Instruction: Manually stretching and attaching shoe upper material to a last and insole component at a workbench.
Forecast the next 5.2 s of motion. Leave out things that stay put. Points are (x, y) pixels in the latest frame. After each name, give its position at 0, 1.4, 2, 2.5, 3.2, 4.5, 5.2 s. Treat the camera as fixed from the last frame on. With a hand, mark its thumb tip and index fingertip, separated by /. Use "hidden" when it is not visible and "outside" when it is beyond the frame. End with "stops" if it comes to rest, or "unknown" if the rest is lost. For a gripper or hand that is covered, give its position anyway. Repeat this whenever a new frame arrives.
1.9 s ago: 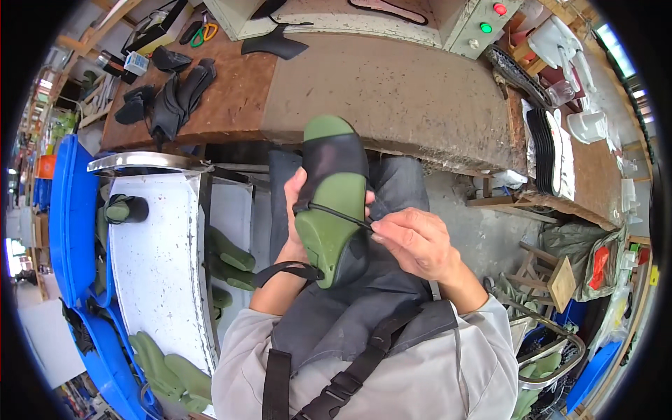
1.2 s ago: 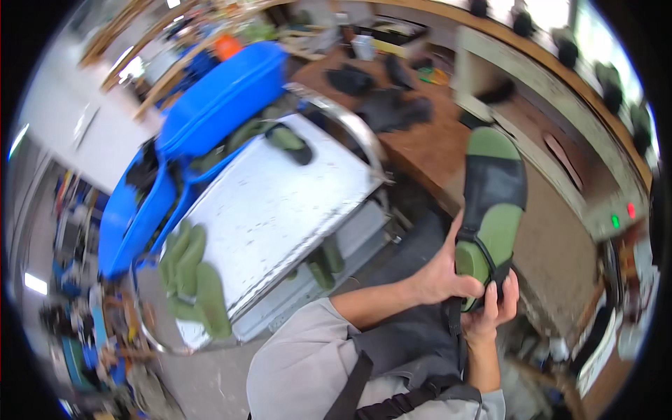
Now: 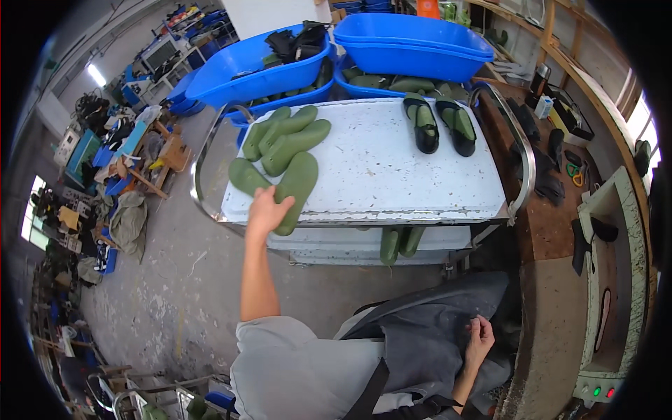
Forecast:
green shoe last: (295, 191) (555, 316) stops
black shoe upper with strap: (581, 244) (581, 244) (581, 244) (577, 252) (540, 274) stops
white insole with black rim: (603, 320) (603, 320) (597, 323) (600, 319) (558, 373) (554, 376) (558, 371)
pile of black shoe uppers: (544, 173) (544, 173) (544, 173) (544, 173) (536, 164) (528, 170) (533, 177)
left hand: (291, 203)/(275, 190) (554, 322)/(557, 296) (563, 173)/(554, 153) (589, 249)/(587, 236) (566, 156)/(554, 139) (539, 163)/(546, 145) (537, 180)/(550, 166)
right hand: (476, 322)/(476, 318) (575, 329)/(575, 328) (587, 340)/(594, 342) (588, 332)/(596, 335) (540, 389)/(550, 398) (537, 388)/(543, 396) (541, 386)/(549, 395)

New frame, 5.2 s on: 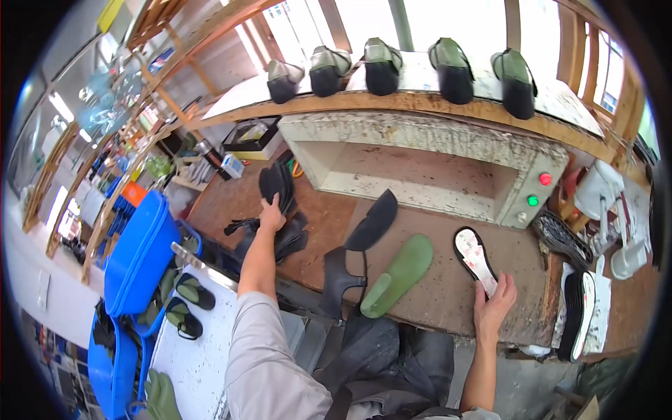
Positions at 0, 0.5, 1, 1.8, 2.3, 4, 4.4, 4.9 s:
pile of black shoe uppers: (276, 220) (292, 244) (354, 195) (355, 194) (358, 194) (352, 190) stops
stack of black-edged insoles: (576, 315) (576, 315) (576, 315) (576, 315) (576, 315) (566, 309) (555, 310) (477, 234)
left hand: (282, 216)/(277, 193) (290, 228)/(295, 211) (368, 169)/(376, 158) (364, 173)/(368, 153) (387, 172)/(383, 157) (496, 340)/(500, 332) (554, 306)/(553, 307) (484, 230)/(483, 228)
right hand: (483, 288)/(502, 276) (414, 262)/(420, 246) (457, 298)/(464, 290) (459, 292)/(465, 286) (462, 294)/(467, 289) (551, 335)/(580, 326) (541, 328)/(561, 317) (505, 310)/(523, 289)

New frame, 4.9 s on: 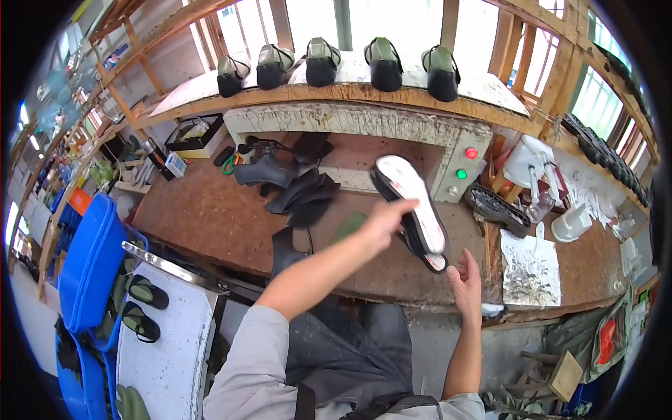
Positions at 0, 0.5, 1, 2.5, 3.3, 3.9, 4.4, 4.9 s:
green shoe last: (351, 226) (351, 226) (351, 226) (361, 348) (358, 329) (365, 328) stops
black shoe upper with strap: (286, 250) (286, 250) (286, 250) (286, 250) (294, 250) (358, 291) (335, 312) (339, 343)
white insole with black rim: (434, 259) (434, 259) (416, 240) hidden hidden hidden hidden hidden
stack of black-edged insoles: (410, 205) (385, 159) stops
left hand: (416, 202)/(416, 202) (374, 144)/(374, 145) (346, 234)/(334, 227) (343, 339)/(377, 355) (324, 279)/(312, 268) (314, 289)/(329, 279) (286, 317)/(305, 306) (342, 362)/(352, 331)
right hand: (449, 273)/(463, 254) (443, 279)/(454, 273) (425, 269)/(442, 249) (359, 307)/(369, 300) (375, 313)/(385, 300) (356, 335)/(347, 322) (374, 325)/(367, 330) (373, 336)/(370, 339)

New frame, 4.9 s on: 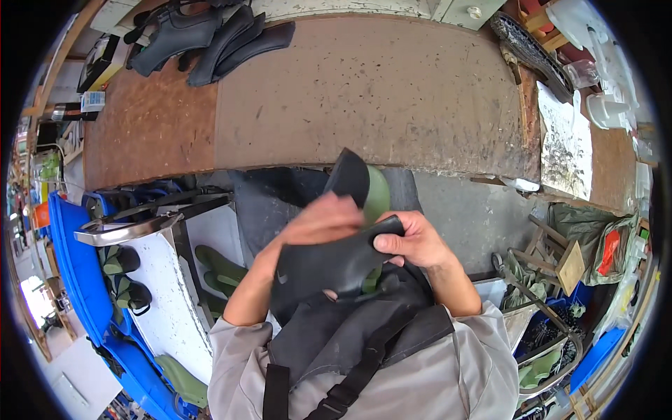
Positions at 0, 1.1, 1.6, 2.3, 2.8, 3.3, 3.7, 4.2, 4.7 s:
green shoe last: (376, 210) (364, 226) (343, 297) (334, 334) (337, 316) (370, 301) (370, 315) (381, 340) (390, 353)
black shoe upper with strap: (331, 262) (363, 218) (340, 309) (341, 352) (348, 331) (363, 315) (365, 330) (368, 352) (373, 362)
white insole with black rim: hidden hidden (338, 257) (330, 303) (326, 285) (373, 249) (378, 265) (388, 308) (389, 324)
left hand: (342, 276)/(348, 227) (333, 204)/(341, 194) (297, 250)/(325, 224) (283, 310)/(318, 262) (289, 283)/(325, 255) (328, 285)/(345, 269) (331, 297)/(347, 270) (360, 320)/(359, 312) (381, 337)/(381, 331)
right hand: (380, 236)/(375, 236) (391, 194)/(397, 213) (376, 292)/(382, 284) (364, 341)/(370, 333) (364, 316)/(352, 280) (346, 287)/(360, 246) (353, 288)/(372, 274) (396, 341)/(391, 304) (416, 369)/(410, 337)

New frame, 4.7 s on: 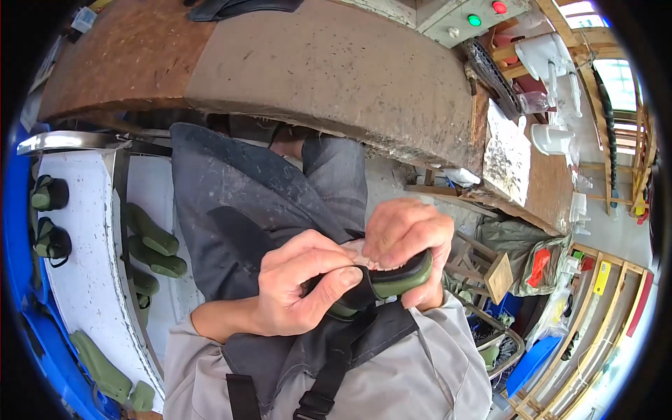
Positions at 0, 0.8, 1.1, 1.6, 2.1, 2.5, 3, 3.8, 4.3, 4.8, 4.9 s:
green shoe last: (373, 283) (367, 286) (373, 282) (365, 290) (354, 294) (358, 270) (282, 242) (272, 261) (275, 260) (280, 202) (290, 214)
black shoe upper with strap: (357, 292) (359, 282) (375, 281) (359, 293) (344, 301) (344, 274) (283, 230) (289, 272) (289, 271) (285, 128) (324, 130)
white insole with black rim: (365, 255) (380, 262) (382, 251) (369, 261) (366, 268) (383, 241) (258, 180) (265, 231) (265, 224) (322, 182) (334, 173)
left hand: (355, 272)/(354, 265) (363, 245)/(364, 255) (357, 266)/(355, 259) (347, 265)/(344, 268) (341, 266)/(361, 203) (339, 259)/(347, 201) (255, 242)/(278, 199) (250, 289)/(277, 224) (253, 272)/(279, 220) (247, 131)/(291, 144) (267, 128)/(304, 146)
right hand: (397, 310)/(390, 267) (388, 309)/(403, 270) (403, 301)/(420, 261) (390, 312)/(408, 273) (373, 326)/(398, 267) (364, 284)/(358, 232) (327, 221)/(312, 228) (313, 257)/(292, 216) (312, 245)/(270, 204) (301, 215)/(303, 208) (309, 223)/(315, 225)

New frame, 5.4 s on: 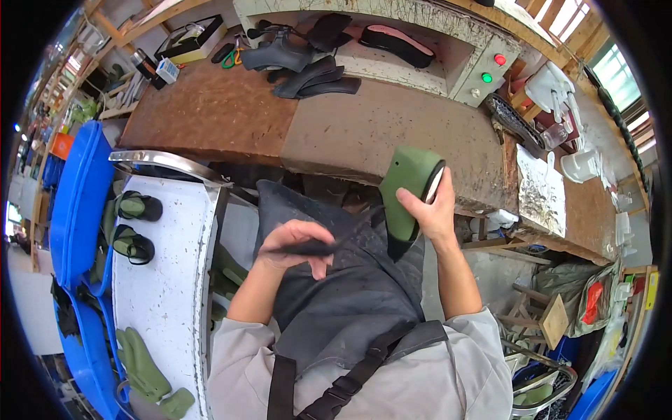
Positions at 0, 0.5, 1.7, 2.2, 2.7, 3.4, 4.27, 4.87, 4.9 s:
green shoe last: (410, 199) (365, 234) (363, 247) (369, 258) (374, 268) (379, 260) (365, 256) stops
black shoe upper with strap: (397, 244) (363, 201) (355, 229) (364, 234) (372, 265) (378, 239) (361, 220) stops
white insole with black rim: (434, 184) (369, 237) (367, 243) (374, 267) (378, 300) (383, 273) (369, 261) stops
left hand: (287, 236)/(335, 229) (325, 181)/(326, 197) (372, 194)/(379, 216) (371, 199)/(385, 224) (322, 260)/(344, 181) (383, 208)/(391, 229) (360, 198)/(373, 217) stops
right hand: (400, 193)/(422, 167) (346, 248)/(376, 210) (345, 264)/(381, 239) (364, 285)/(400, 252) (369, 294)/(388, 246) (377, 256)/(402, 229) (380, 255)/(388, 238) (382, 258)/(389, 252) (383, 259)/(389, 252)

